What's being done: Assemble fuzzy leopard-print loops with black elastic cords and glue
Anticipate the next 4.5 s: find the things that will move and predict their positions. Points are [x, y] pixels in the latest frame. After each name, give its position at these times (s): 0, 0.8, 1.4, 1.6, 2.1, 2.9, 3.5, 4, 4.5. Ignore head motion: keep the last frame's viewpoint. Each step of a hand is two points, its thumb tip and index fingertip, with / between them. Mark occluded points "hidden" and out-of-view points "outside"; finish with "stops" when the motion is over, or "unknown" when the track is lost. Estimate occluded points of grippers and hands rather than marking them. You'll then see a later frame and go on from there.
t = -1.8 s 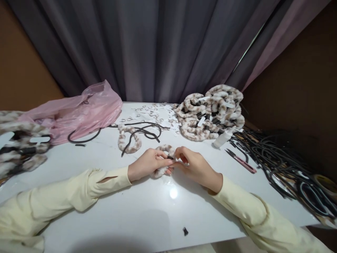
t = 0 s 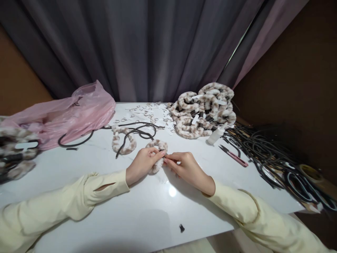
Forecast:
small translucent glue bottle: [215, 136] [215, 136] [215, 136] [215, 136] [217, 133] [184, 155] stops
right hand: [166, 159]/[165, 168] [168, 162]/[166, 167] [171, 166]/[172, 165] [208, 147]/[211, 154] [209, 135]/[210, 135] [191, 158]/[183, 153] [191, 157]/[184, 155] stops

